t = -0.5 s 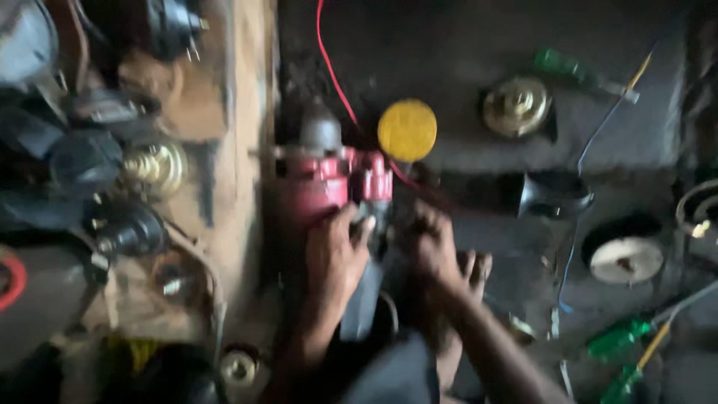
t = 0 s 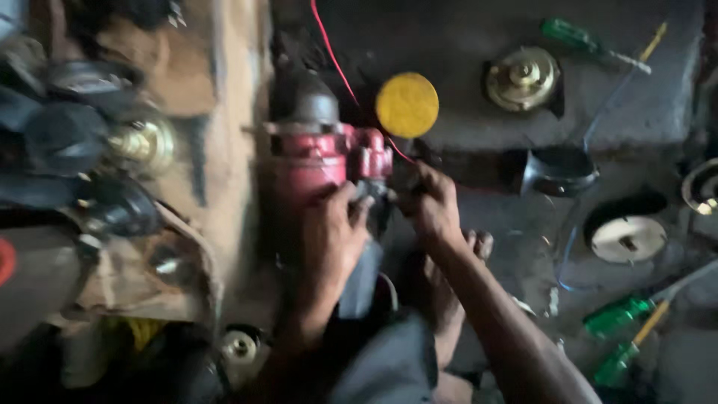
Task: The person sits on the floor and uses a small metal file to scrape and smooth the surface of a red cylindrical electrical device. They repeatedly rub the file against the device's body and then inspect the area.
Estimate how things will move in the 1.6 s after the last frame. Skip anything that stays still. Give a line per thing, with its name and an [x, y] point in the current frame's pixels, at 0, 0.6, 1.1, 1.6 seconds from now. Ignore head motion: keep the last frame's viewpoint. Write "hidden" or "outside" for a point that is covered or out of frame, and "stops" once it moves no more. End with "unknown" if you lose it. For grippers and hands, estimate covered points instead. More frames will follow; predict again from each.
small metal file: [393, 196] [392, 201] [394, 198] [389, 215]

